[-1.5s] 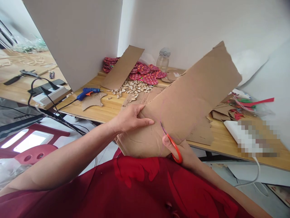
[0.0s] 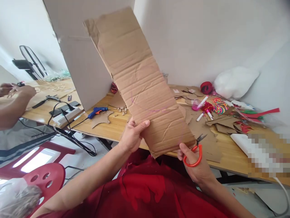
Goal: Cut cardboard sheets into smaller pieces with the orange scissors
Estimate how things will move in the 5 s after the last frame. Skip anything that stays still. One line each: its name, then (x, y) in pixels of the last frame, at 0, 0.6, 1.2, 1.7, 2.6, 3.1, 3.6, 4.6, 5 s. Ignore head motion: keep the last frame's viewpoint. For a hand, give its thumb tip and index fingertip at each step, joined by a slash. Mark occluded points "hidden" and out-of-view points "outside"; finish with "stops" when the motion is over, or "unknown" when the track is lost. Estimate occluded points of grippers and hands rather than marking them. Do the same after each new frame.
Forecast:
orange-handled scissors: (195, 153) (223, 127) (173, 163) (173, 150) (172, 147) (176, 147) (172, 147) (175, 146) (174, 147)
creased cardboard sheet with pink markings: (140, 85) (134, 101) (132, 111) (135, 113) (135, 117) (135, 118) (135, 119) (134, 127) (133, 125)
left hand: (150, 121)/(146, 113) (136, 108)/(140, 113) (142, 114)/(147, 119) (144, 117)/(146, 121) (151, 122)/(153, 129) unknown
right hand: (181, 142)/(183, 147) (206, 123)/(213, 133) (169, 163)/(177, 167) (163, 151)/(168, 152) (164, 141)/(170, 151) (166, 137)/(169, 150) (163, 138)/(165, 151) (170, 131)/(167, 152) (166, 134)/(168, 154)

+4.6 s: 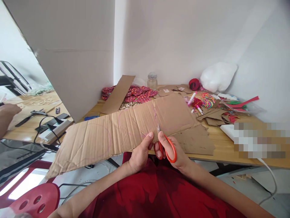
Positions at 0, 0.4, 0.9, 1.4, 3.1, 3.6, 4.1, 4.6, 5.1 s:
orange-handled scissors: (166, 146) (166, 146) (167, 149) (175, 162) (165, 146) (164, 144) (163, 138) (161, 135) (155, 130)
creased cardboard sheet with pink markings: (125, 132) (123, 131) (127, 130) (116, 127) hidden (111, 140) (115, 133) (118, 128) (114, 127)
left hand: (151, 131)/(155, 148) (152, 131)/(154, 148) (151, 132)/(151, 143) (143, 126)/(147, 136) unknown
right hand: (159, 131)/(159, 153) (156, 135)/(161, 154) (160, 137)/(162, 156) (166, 153)/(166, 165) (156, 137)/(161, 151) (156, 134)/(162, 149) (155, 129)/(160, 143) (154, 125)/(154, 138) (148, 123)/(151, 134)

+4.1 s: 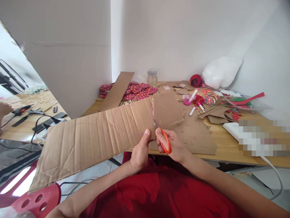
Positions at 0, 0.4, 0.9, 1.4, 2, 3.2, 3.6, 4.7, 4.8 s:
orange-handled scissors: (163, 139) (161, 135) (155, 130) (154, 129) (175, 129) (194, 137) (182, 152) (156, 147) (156, 147)
creased cardboard sheet with pink markings: (113, 134) (116, 128) (112, 127) (106, 126) (109, 121) (147, 127) (134, 115) (140, 115) (141, 117)
right hand: (155, 129)/(160, 144) (153, 125)/(154, 139) (147, 122)/(151, 134) (147, 122)/(151, 132) (165, 129)/(168, 128) (183, 131)/(186, 137) (175, 147)/(174, 151) (147, 142)/(154, 151) (149, 139)/(153, 150)

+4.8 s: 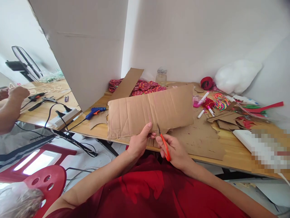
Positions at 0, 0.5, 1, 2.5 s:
creased cardboard sheet with pink markings: (150, 113) (150, 114) (146, 117) (147, 112)
left hand: (152, 123)/(153, 131) (152, 124)/(152, 138) (154, 126)/(154, 141) (155, 123)/(153, 123)
right hand: (157, 136)/(160, 147) (155, 135)/(157, 145) (157, 132)/(159, 146) (154, 131)/(160, 143)

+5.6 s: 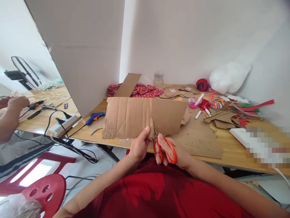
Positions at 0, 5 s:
orange-handled scissors: (163, 147) (174, 128)
creased cardboard sheet with pink markings: (144, 117) (138, 128)
left hand: (149, 126)/(151, 127) (158, 143)/(165, 151)
right hand: (158, 131)/(159, 152) (169, 112)/(167, 137)

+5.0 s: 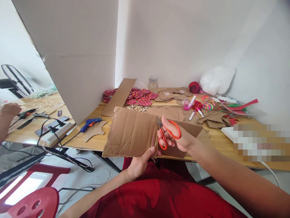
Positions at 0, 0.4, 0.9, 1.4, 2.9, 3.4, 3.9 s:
orange-handled scissors: (167, 131) (163, 133) (167, 131) (191, 110) (192, 123) hidden hidden
creased cardboard sheet with pink markings: (134, 133) (132, 134) (132, 136) (127, 130) (161, 114) stops
left hand: (153, 147)/(160, 154) (152, 146)/(159, 154) (154, 149)/(159, 156) (141, 139)/(150, 147) (119, 110)/(120, 118) (109, 107)/(105, 105) (107, 101)/(106, 101)
right hand: (161, 116)/(161, 140) (156, 123)/(161, 140) (158, 117)/(163, 137) (177, 108)/(184, 119) (184, 116)/(188, 123) unknown

